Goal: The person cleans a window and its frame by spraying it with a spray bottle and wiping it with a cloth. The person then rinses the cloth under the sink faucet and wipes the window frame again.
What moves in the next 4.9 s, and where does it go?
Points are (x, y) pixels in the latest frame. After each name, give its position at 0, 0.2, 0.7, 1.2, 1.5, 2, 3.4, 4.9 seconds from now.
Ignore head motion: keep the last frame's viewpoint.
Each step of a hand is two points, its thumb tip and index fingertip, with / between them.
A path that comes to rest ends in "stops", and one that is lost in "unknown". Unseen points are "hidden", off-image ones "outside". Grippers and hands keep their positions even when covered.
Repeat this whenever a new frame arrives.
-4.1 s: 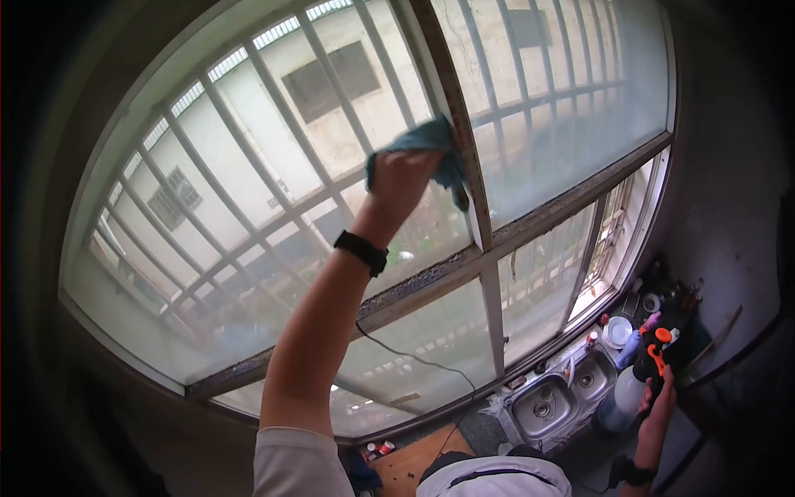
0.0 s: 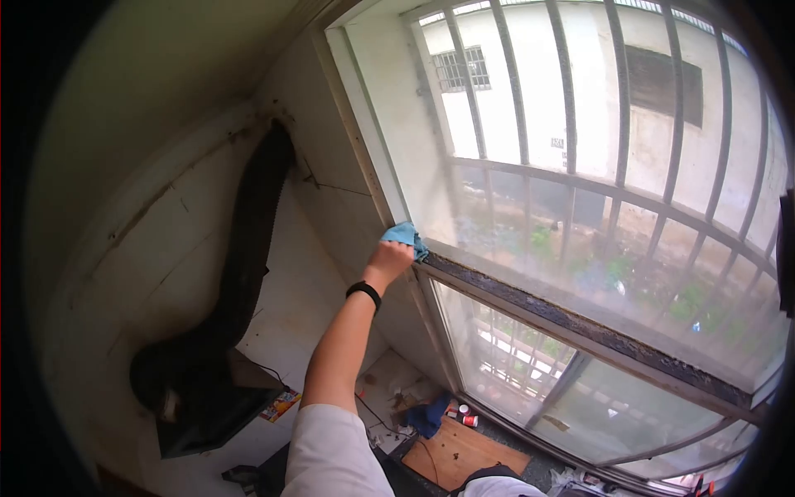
light blue cleaning cloth: (405, 239) (379, 177) (360, 94) (396, 230) (371, 147) (416, 254) (574, 433) (483, 463)
pump spray bottle with orange and black top: hidden hidden hidden hidden outside outside hidden (671, 444)
left hand: (405, 244)/(407, 239) (379, 177)/(391, 166) (363, 97)/(365, 87) (399, 232)/(406, 226) (377, 149)/(383, 134) (392, 236)/(389, 223) (582, 421)/(584, 411) (474, 446)/(478, 438)

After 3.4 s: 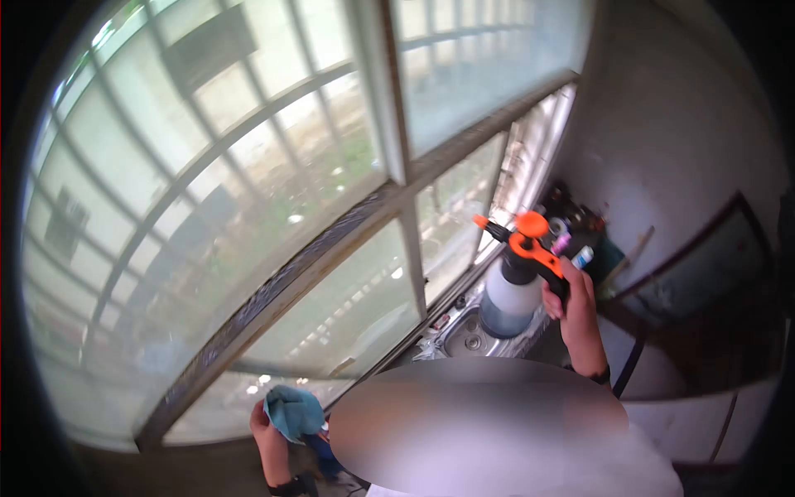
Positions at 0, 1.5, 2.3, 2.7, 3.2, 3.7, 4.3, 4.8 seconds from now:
light blue cleaning cloth: (294, 411) (324, 474) outside (152, 474) (136, 434) (141, 427) (171, 392) (246, 307)
pump spray bottle with orange and black top: (518, 276) (254, 410) (245, 406) (342, 346) (476, 301) (523, 280) (505, 281) (548, 281)
left hand: (283, 403)/(277, 394) (304, 476)/(297, 471) outside (142, 481)/(141, 478) (132, 434)/(136, 438) (143, 423)/(149, 428) (179, 379)/(186, 388) (276, 287)/(278, 302)
right hand: (568, 256)/(550, 285) (225, 355)/(266, 381) (214, 359)/(244, 379) (355, 277)/(367, 308) (535, 239)/(517, 268) (559, 218)/(548, 242) (546, 221)/(536, 246) (583, 235)/(569, 254)

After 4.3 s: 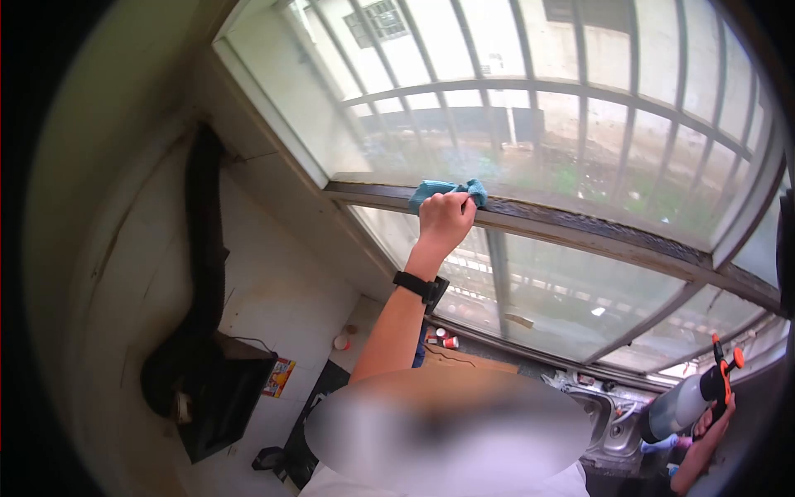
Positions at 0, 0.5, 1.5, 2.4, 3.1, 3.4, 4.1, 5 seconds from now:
light blue cleaning cloth: (448, 193) (588, 217) (684, 246) (648, 256) (568, 318) (538, 329) (385, 365) (327, 448)
pump spray bottle with orange and black top: (687, 399) (690, 434) (680, 475) (672, 474) (663, 461) (651, 452) (554, 392) (531, 355)
left hand: (470, 194)/(464, 204) (619, 231)/(608, 240) (685, 256)/(685, 256) (641, 248)/(649, 236) (560, 306)/(564, 301) (530, 317)/(533, 313) (378, 369)/(379, 361) (312, 452)/(310, 447)
right hand: (737, 392)/(718, 401) (729, 432)/(713, 435) unknown

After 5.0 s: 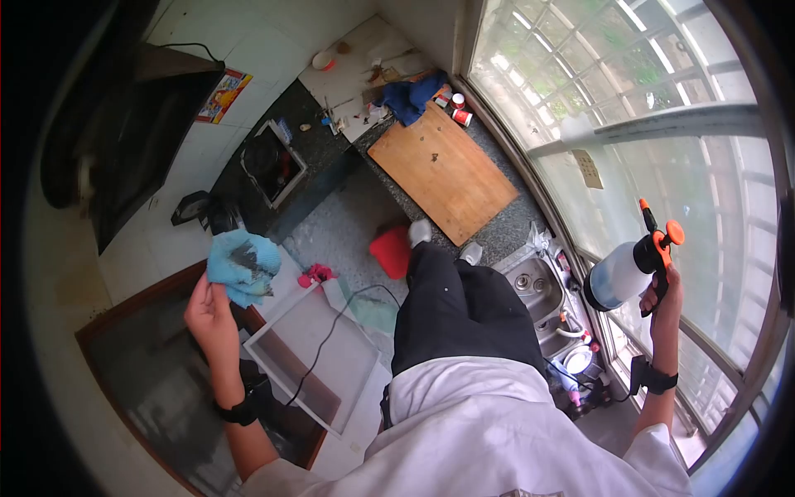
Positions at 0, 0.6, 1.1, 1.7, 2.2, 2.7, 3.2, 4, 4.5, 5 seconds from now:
light blue cleaning cloth: (244, 266) (340, 176) (347, 211) (287, 204) (290, 193) (368, 247) (400, 278) (481, 325) (538, 318) (547, 315)
pump spray bottle with orange and black top: (627, 267) (602, 251) (537, 269) (518, 345) (504, 347) (474, 279) (478, 268) stops
left hand: (216, 278)/(214, 262) (324, 175)/(324, 168) (336, 207)/(338, 204) (269, 205)/(270, 197) (274, 196)/(275, 190) (354, 247)/(355, 242) (390, 279)/(391, 273) (479, 321)/(484, 321) (536, 315)/(539, 314) (548, 312)/(550, 310)
right hand: (674, 259)/(660, 279) (634, 251)/(623, 267) (567, 269)/(557, 283) (552, 357)/(538, 367) (541, 365)/(526, 372) (482, 295)/(474, 296) (482, 290)/(476, 290) (531, 357)/(533, 353) (563, 326)/(572, 321) (563, 317)/(569, 314)

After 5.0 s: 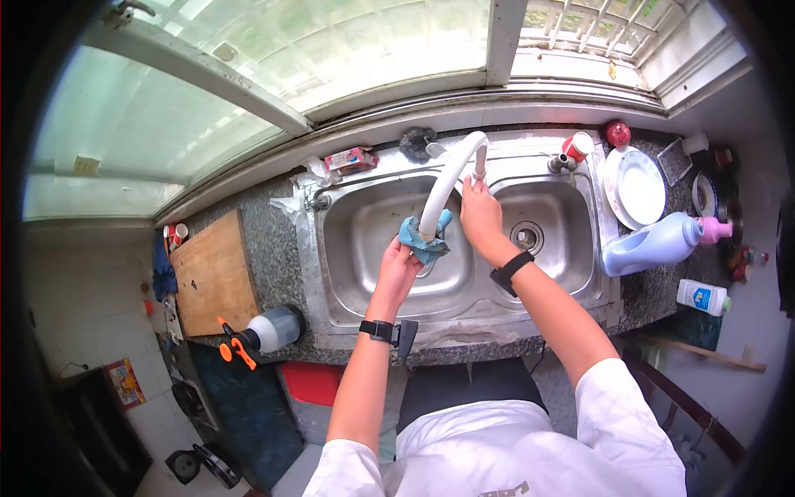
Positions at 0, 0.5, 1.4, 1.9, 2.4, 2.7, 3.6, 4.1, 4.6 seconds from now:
light blue cleaning cloth: (425, 239) (431, 244) (432, 256) (416, 255) (417, 246) (430, 251) (431, 255) (445, 258) (442, 261)
left hand: (408, 235)/(417, 225) (416, 240)/(425, 231) (414, 238)/(430, 240) (399, 248)/(421, 244) (403, 248)/(421, 248) (412, 242)/(427, 243) (403, 249)/(408, 237) (409, 239)/(423, 235) (403, 260)/(403, 240)
right hand: (468, 194)/(469, 176) (475, 215)/(465, 190) (468, 262)/(464, 265) (436, 269)/(441, 266) (435, 258)/(434, 258) (451, 257)/(448, 255) (470, 278)/(468, 274) (494, 276)/(491, 273) (497, 269)/(495, 264)

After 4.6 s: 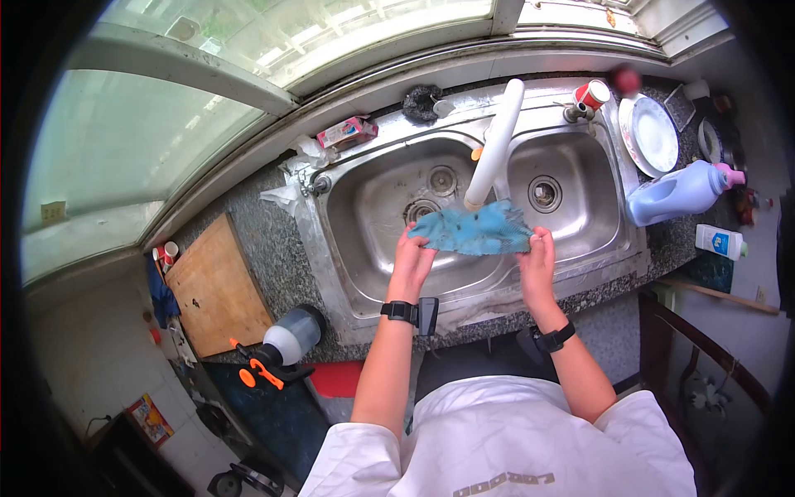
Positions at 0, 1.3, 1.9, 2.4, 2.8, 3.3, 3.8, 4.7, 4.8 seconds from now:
light blue cleaning cloth: (472, 230) (442, 222) (428, 220) (440, 222) (460, 215) (458, 230) (447, 209) (461, 224) (467, 220)
left hand: (426, 235)/(421, 213) (438, 215)/(437, 205) (417, 222)/(420, 214) (426, 221)/(438, 211) (440, 201)/(448, 201) (453, 189)/(457, 205) (446, 221)/(454, 213) (444, 206)/(464, 202) (450, 203)/(463, 208)
right hand: (536, 232)/(532, 227) (469, 206)/(468, 213) (450, 227)/(447, 212) (459, 219)/(454, 214) (476, 233)/(463, 224) (487, 224)/(478, 222) (448, 207)/(454, 207) (469, 220)/(464, 212) (466, 226)/(463, 221)

